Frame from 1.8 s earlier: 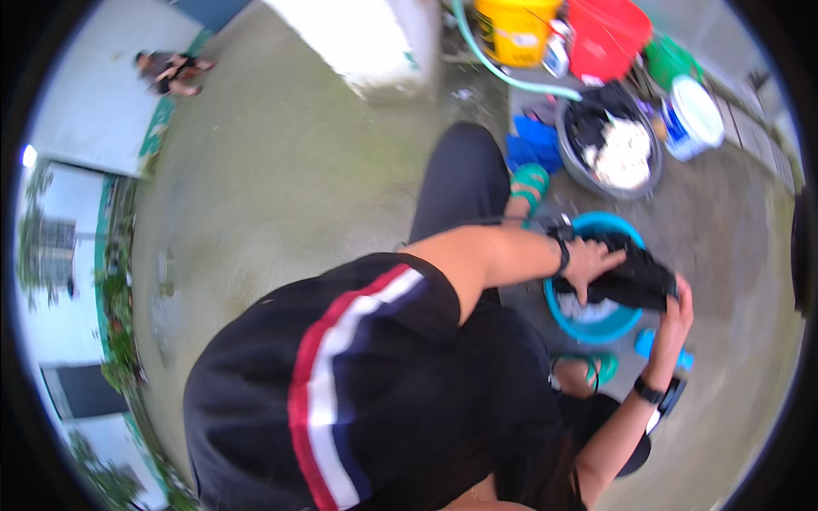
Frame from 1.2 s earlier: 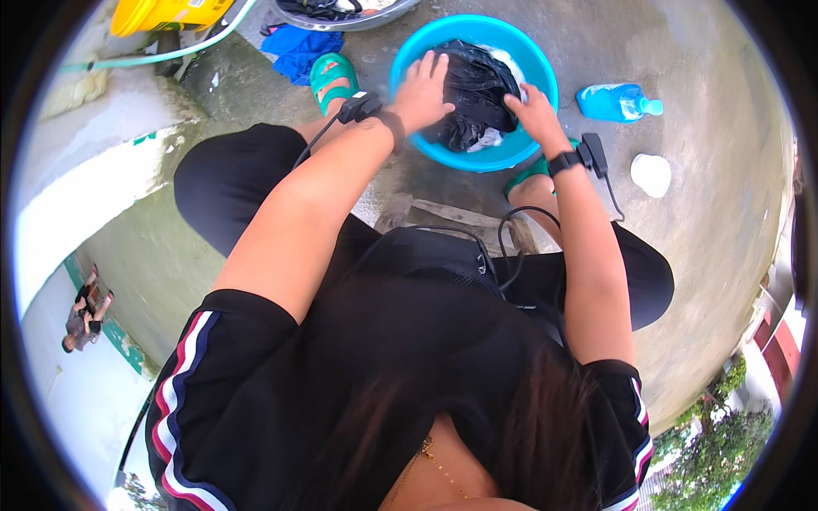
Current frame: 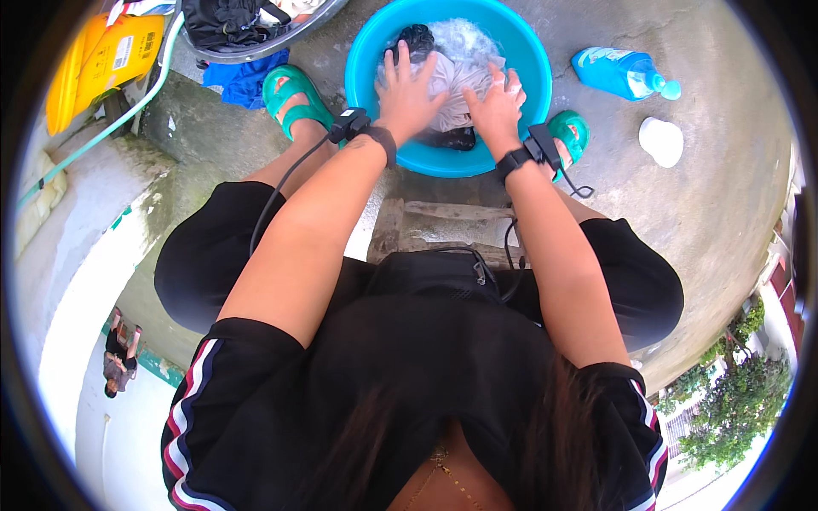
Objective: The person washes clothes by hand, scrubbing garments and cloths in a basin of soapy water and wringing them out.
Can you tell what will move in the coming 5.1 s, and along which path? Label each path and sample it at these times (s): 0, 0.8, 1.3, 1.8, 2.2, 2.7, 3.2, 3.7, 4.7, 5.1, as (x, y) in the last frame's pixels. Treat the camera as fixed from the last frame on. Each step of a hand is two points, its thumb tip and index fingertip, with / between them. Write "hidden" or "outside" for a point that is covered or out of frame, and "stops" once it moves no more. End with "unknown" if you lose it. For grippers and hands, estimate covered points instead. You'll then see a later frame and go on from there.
black garment: (415, 41) (430, 35) (431, 55) (432, 50) (439, 79) (432, 85) (441, 89) (430, 100) (397, 88) (397, 88)
pale pinkish-white garment: (454, 86) (447, 90) (436, 114) (444, 102) (442, 138) (463, 110) (450, 139) (465, 132) (461, 129) (454, 109)
left hand: (444, 92)/(434, 56) (436, 28)/(415, 45) (417, 88)/(418, 64) (421, 41)/(405, 30) (430, 96)/(421, 61) (424, 55)/(406, 52) (444, 98)/(425, 69) (415, 70)/(404, 44) (453, 72)/(481, 77) (444, 77)/(466, 81)
right hand: (463, 93)/(483, 68) (460, 73)/(471, 72) (441, 98)/(465, 72) (452, 88)/(459, 70) (442, 106)/(462, 73) (465, 70)/(470, 62) (455, 118)/(466, 85) (460, 86)/(471, 71) (479, 132)/(470, 131) (440, 98)/(447, 70)

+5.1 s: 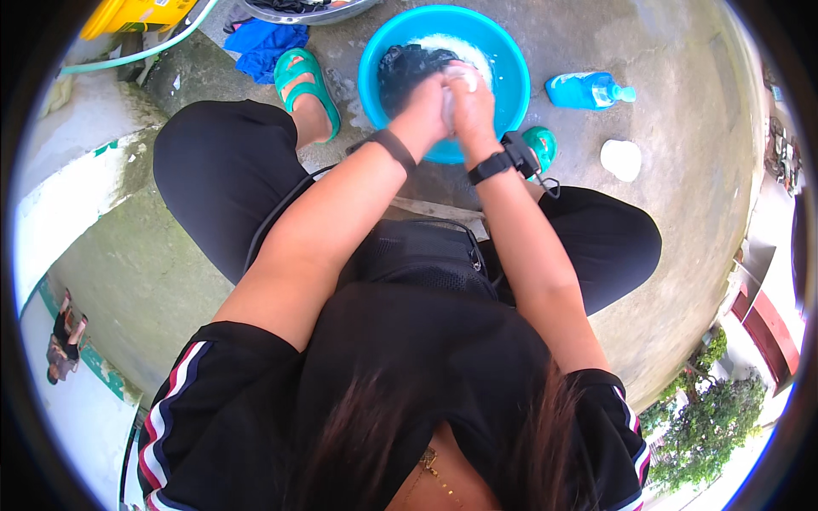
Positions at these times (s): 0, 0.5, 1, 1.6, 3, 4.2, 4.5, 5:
pale pinkish-white garment: (456, 92) (468, 95) (473, 62) (427, 68) (441, 71) (470, 65) (483, 64) (474, 62)
left hand: (447, 73)/(465, 79) (473, 61)/(489, 66) (462, 14)/(480, 27) (447, 63)/(467, 65) (447, 54)/(469, 57) (430, 40)/(437, 39) (429, 56)/(427, 59) (418, 42)/(421, 37)
right hand: (447, 80)/(453, 64) (475, 58)/(471, 61) (485, 76)/(476, 70) (424, 78)/(441, 66) (435, 66)/(444, 59) (536, 86)/(509, 72) (572, 89)/(540, 74) (543, 77)/(540, 69)

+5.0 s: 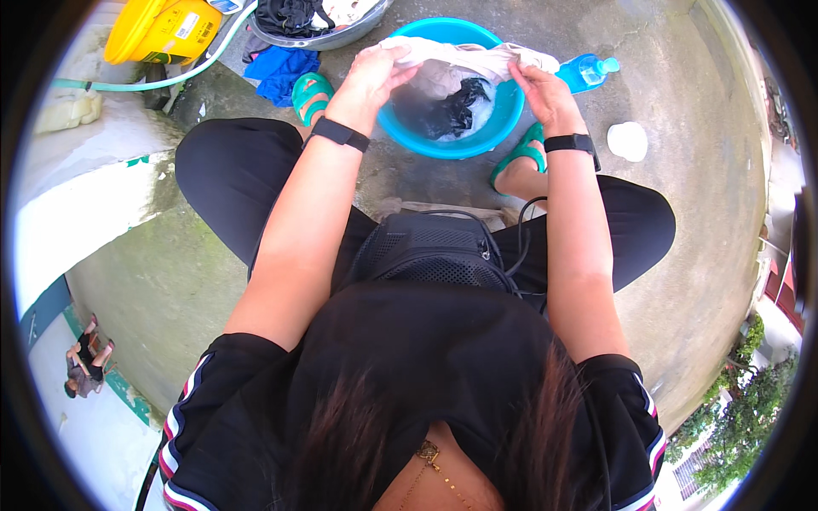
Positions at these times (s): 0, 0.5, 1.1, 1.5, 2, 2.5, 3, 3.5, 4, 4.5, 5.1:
pale pinkish-white garment: (460, 59) (450, 57) (468, 52) (469, 52) (442, 47) (467, 75) (459, 64) (452, 55) (464, 61) (466, 51) (442, 55)
left hand: (407, 47)/(410, 44) (443, 8)/(448, 15) outside (414, 7)/(413, 3) (437, 16)/(459, 35) (467, 37)/(488, 36) outside/(464, 2) (444, 22)/(460, 39) (451, 15)/(467, 24) (463, 13)/(470, 10) (446, 40)/(463, 46)
right hand: (525, 62)/(522, 56) (483, 63)/(486, 56) (546, 23)/(537, 13) (538, 40)/(523, 36) (438, 43)/(444, 21) (464, 29)/(468, 16) (480, 19)/(450, 13) (438, 37)/(457, 36) (497, 19)/(470, 22) (479, 52)/(458, 54) (442, 59)/(472, 45)

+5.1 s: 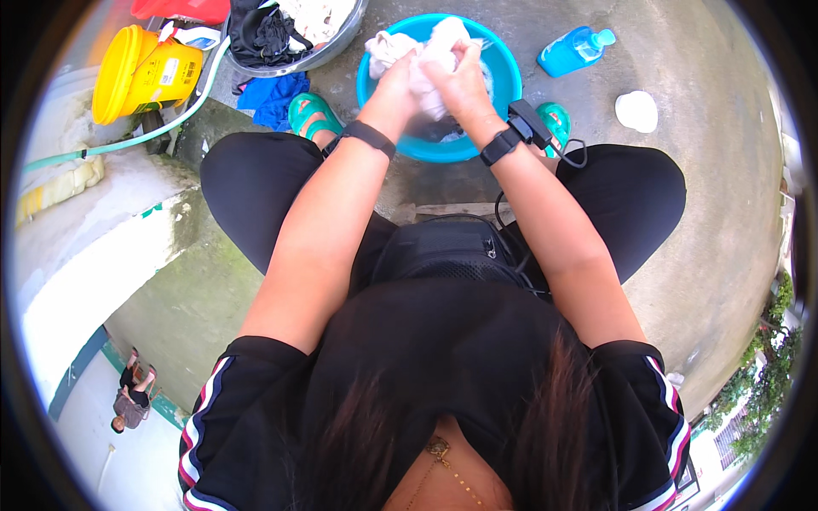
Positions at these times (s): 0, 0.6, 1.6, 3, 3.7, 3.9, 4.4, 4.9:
pale pinkish-white garment: (428, 59) (440, 68) (432, 49) (478, 48) (479, 52) (478, 45) (469, 57) (454, 70)
left hand: (428, 43)/(448, 45) (440, 42)/(455, 40) (403, 41)/(425, 50) (501, 86)/(474, 57) (455, 27)/(487, 31) (456, 11)/(496, 25) (492, 92)/(483, 73) (476, 107)/(433, 75)
right hand: (428, 64)/(458, 42) (447, 42)/(454, 41) (453, 45)/(454, 24) (465, 8)/(451, 6) outside outside (453, 27)/(446, 26) (441, 49)/(443, 42)

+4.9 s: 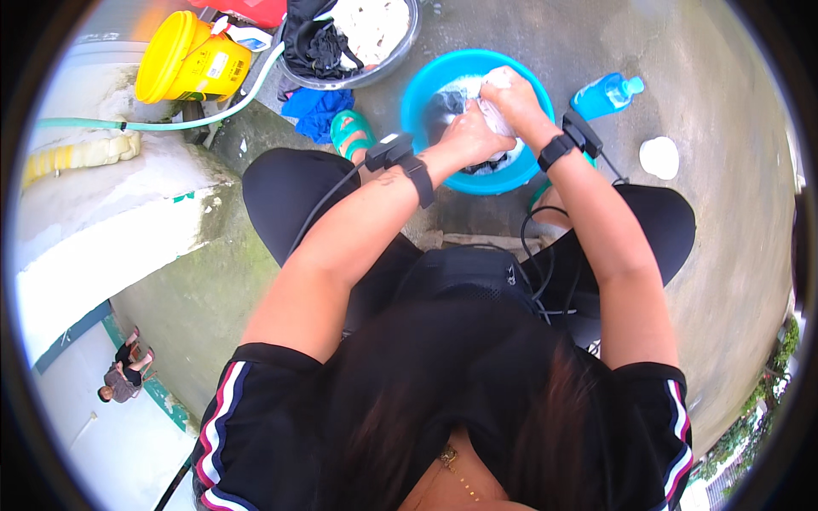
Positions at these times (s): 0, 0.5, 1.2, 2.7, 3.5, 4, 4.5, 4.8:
black garment: (463, 151) (463, 151) (461, 125) (498, 114) (490, 95) (464, 94) (467, 70) (448, 79)
pale pinkish-white garment: (493, 107) (374, 37) stops
left hand: (510, 143)/(472, 110) (390, 49)/(378, 59) (461, 137)/(422, 127) (477, 96)/(457, 60) outside outside outside outside
right hand: (482, 85)/(483, 78) (502, 111)/(506, 108) (472, 143)/(480, 139) (528, 79)/(516, 60) (454, 59)/(457, 38) (464, 109)/(469, 101) (502, 133)/(503, 131) (496, 126)/(494, 133)

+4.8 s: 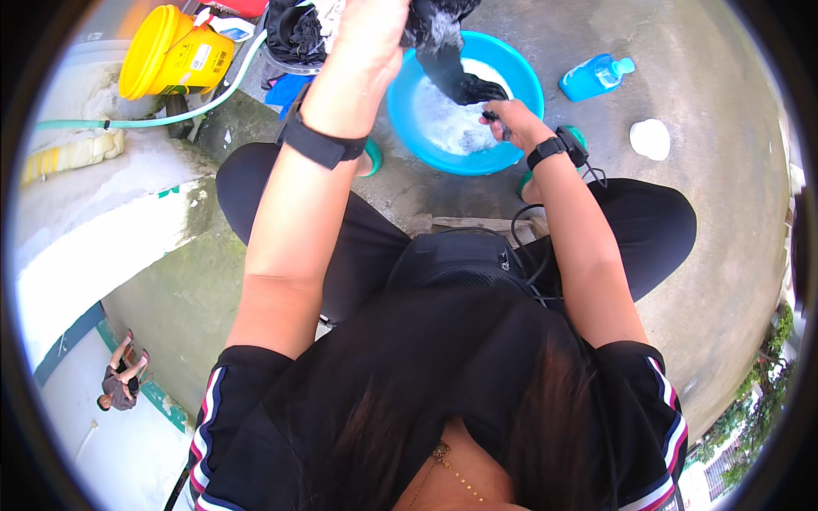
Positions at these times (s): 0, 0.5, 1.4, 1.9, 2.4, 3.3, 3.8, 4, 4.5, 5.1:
black garment: (441, 49) (498, 69) (472, 96) (458, 93) (449, 74) (477, 78) (459, 63) (444, 51) (458, 73) (483, 19)
left hand: outside (483, 75)/(482, 48) (477, 47)/(506, 73) (462, 59)/(480, 73) (432, 52)/(460, 58) (436, 105)/(433, 73) (429, 93)/(438, 71) (389, 74)/(429, 80) (423, 114)/(435, 75) (448, 35)/outside
right hand: (486, 106)/(484, 113) (521, 56)/(488, 61) (478, 97)/(491, 77) (468, 97)/(464, 76) (533, 74)/(520, 72) (500, 33)/(513, 28) (534, 44)/(518, 8) (527, 48)/outside (529, 76)/(526, 46) (505, 50)/(488, 62)

